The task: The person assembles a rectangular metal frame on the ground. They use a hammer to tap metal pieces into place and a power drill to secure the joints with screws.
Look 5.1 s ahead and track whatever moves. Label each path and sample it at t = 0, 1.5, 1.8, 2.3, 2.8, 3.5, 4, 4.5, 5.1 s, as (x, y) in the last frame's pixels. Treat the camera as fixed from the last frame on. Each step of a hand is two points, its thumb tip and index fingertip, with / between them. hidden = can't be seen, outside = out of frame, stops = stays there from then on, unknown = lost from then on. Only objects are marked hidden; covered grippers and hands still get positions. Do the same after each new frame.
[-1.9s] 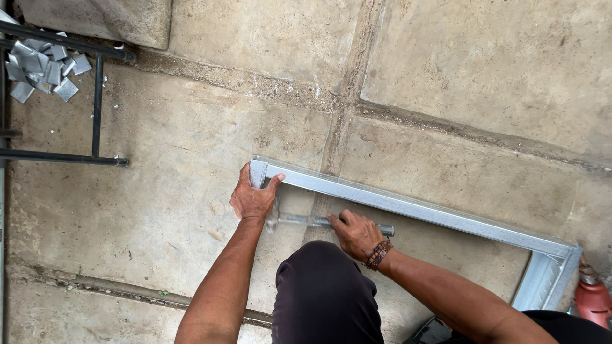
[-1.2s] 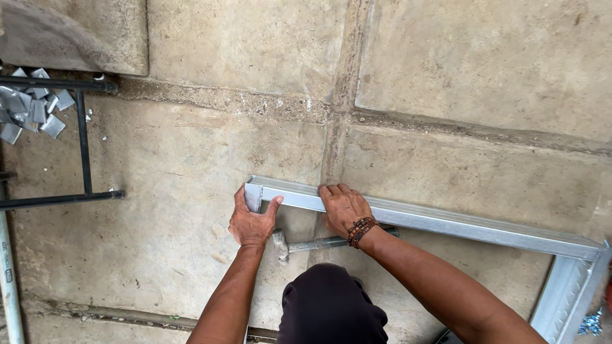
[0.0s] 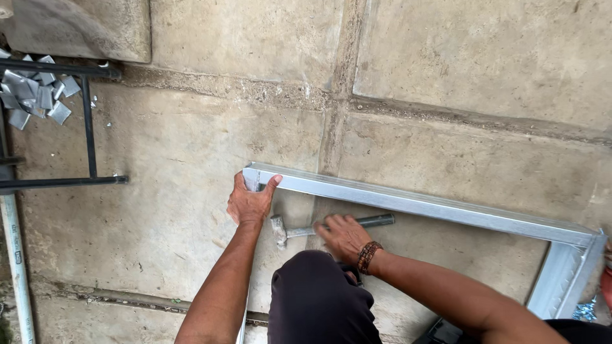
metal hammer: (318, 228) (302, 146) (322, 154) (570, 205) (607, 302) (606, 305) (583, 295) (466, 269) (508, 282)
rectangular silver metal frame: (421, 205) (425, 208) (427, 210) (378, 194) (380, 193) (376, 190) (377, 183) (427, 186) (411, 198)
left hand: (284, 179)/(248, 172) (285, 178)/(251, 173) (285, 179)/(250, 173) (276, 170)/(242, 152) (280, 164)/(257, 164) (274, 167)/(256, 164) (293, 151)/(266, 139) (423, 147)/(433, 101) (513, 220)/(529, 206)
right hand: (322, 234)/(317, 223) (307, 151)/(307, 145) (335, 171)/(334, 154) (569, 210)/(569, 199) (609, 296)/(593, 290) (597, 289)/(586, 288) (580, 283)/(566, 288) (461, 283)/(468, 267) (537, 295)/(559, 293)

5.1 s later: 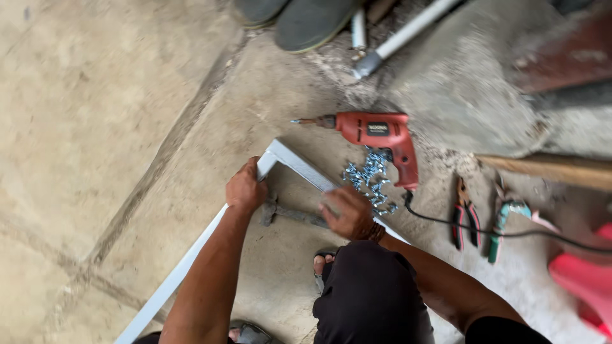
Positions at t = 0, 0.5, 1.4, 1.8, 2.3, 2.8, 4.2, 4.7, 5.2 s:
metal hammer: (302, 218) (302, 218) (302, 218) (302, 218) (297, 217) (308, 223) (348, 148) (350, 157) (320, 237)
rectangular silver metal frame: (191, 256) (200, 260) (208, 267) (200, 268) (206, 264) (206, 262) (210, 268) (208, 265) (204, 265)
left hand: (263, 178)/(260, 156) (267, 187)/(264, 169) (281, 189)/(271, 172) (299, 165)/(269, 170) (298, 162)/(270, 169) (297, 159)/(270, 166) (298, 161)/(274, 168) (296, 160)/(271, 166) (296, 165)/(264, 160)
right hand: (316, 208)/(319, 194) (285, 174)/(278, 144) (302, 178)/(292, 149) (289, 175)/(281, 147) (292, 234)/(280, 218) (289, 231)/(283, 218) (310, 144)/(313, 120) (315, 159)/(313, 137) (298, 248)/(288, 230)

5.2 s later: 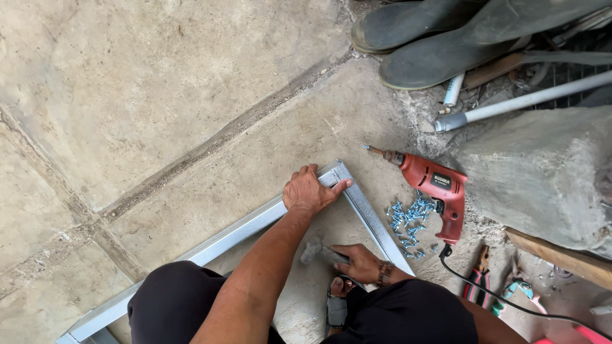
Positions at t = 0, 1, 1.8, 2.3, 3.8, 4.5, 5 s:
red corded power drill: (436, 181) (436, 181) (436, 181) (438, 181) (453, 218) (430, 199) (411, 186)
rectangular silver metal frame: (208, 250) (203, 251) (219, 244) stops
left hand: (353, 187)/(315, 170) (334, 187)/(342, 156) (387, 190)/(393, 184) (396, 202)/(395, 201) (416, 175)/(419, 177) (367, 196)/(310, 175) (366, 194)/(314, 178)
right hand: (329, 266)/(320, 244) (335, 250)/(331, 228) (406, 246)/(400, 234) (446, 199)/(437, 198) (468, 266)/(458, 250) (465, 250)/(453, 233) (452, 235)/(441, 218)

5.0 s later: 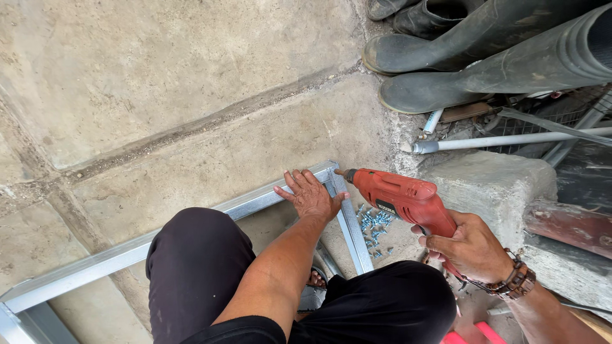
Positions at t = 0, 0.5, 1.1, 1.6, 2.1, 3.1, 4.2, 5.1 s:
red corded power drill: (400, 196) (396, 197) (393, 195) (389, 189) (386, 189) (386, 195) stops
right hand: (424, 240)/(415, 225) (422, 243)/(413, 231) (418, 240)/(412, 218) (410, 229)/(427, 242) (409, 226)/(424, 240) (415, 236)/(425, 244) (413, 237)/(424, 245) (413, 235)/(424, 239)

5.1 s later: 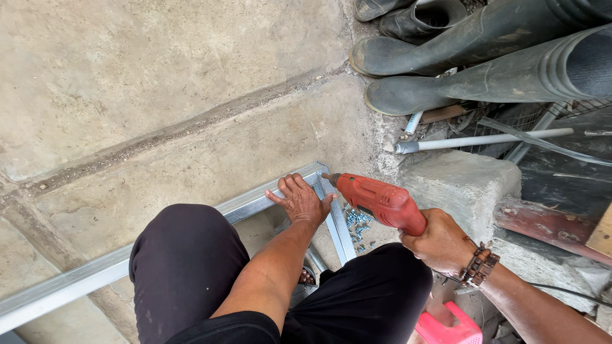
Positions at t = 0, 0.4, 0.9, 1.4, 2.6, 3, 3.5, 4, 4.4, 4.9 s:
red corded power drill: (379, 201) (371, 204) (365, 201) (416, 200) (438, 219) (391, 212) (370, 212) (351, 232) (313, 238) (238, 241)
rectangular silver metal frame: (163, 240) (163, 240) (163, 240) (163, 240) (163, 240) (163, 240) (163, 240) (163, 240) (163, 240) (195, 193)
small blue-silver screw: hidden hidden hidden hidden hidden (265, 138) (251, 140) (218, 147) (144, 168) (85, 201)
left hand: (334, 197)/(294, 178) (334, 197)/(293, 177) (333, 197)/(294, 178) (332, 195)/(291, 177) (349, 190)/(347, 187) (282, 152)/(286, 150) (254, 163)/(263, 159) (217, 185)/(225, 183) (96, 236)/(82, 182) (30, 293)/outside
right hand: (403, 236)/(412, 239) (396, 242)/(400, 234) (400, 233)/(400, 225) (438, 242)/(434, 227) (421, 252)/(426, 243) (398, 241)/(397, 228) (380, 234)/(379, 219) (363, 246)/(362, 229) (339, 244)/(334, 219) (299, 243)/(290, 222)

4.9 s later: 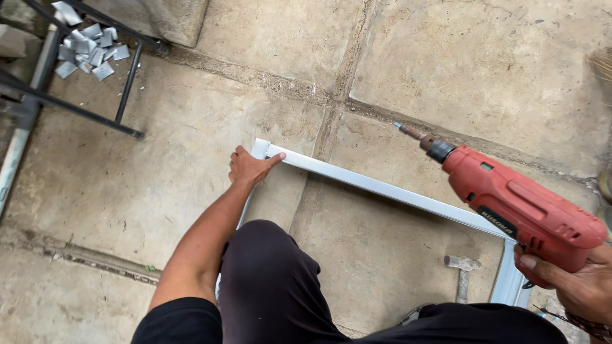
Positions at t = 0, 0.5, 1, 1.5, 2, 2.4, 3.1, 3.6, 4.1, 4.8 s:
metal hammer: (463, 286) (463, 286) (463, 286) (463, 286) (463, 286) (463, 286) (463, 286) (463, 286) (452, 305) (483, 231)
red corded power drill: (513, 204) (486, 181) (436, 159) (417, 152) (431, 132) (428, 147) (435, 149) (445, 139) stops
rectangular silver metal frame: (382, 189) (390, 200) (384, 215) (378, 226) (386, 221) (374, 223) (376, 229) (385, 229) (385, 217) (416, 219)
small blue-silver screw: (397, 124) (356, 107) (340, 105) (332, 107) (346, 126) (355, 146) (370, 131) (379, 123) stops
left hand: (285, 158)/(239, 149) (293, 164)/(262, 156) (290, 172)/(251, 164) (294, 180)/(252, 169) (291, 176)/(253, 164) (287, 177)/(249, 166) (289, 175)/(252, 163) (303, 178)/(264, 163) (305, 169)/(269, 152) (330, 177)/(284, 177)
right hand: (527, 258)/(526, 237) (519, 244)/(524, 228) (474, 200)/(471, 181) (457, 191)/(451, 174) (467, 149)/(447, 153) (458, 157)/(440, 162) (450, 168)/(450, 177) (486, 167)/(502, 165) (435, 312)/(457, 309) (468, 236)/(472, 223)

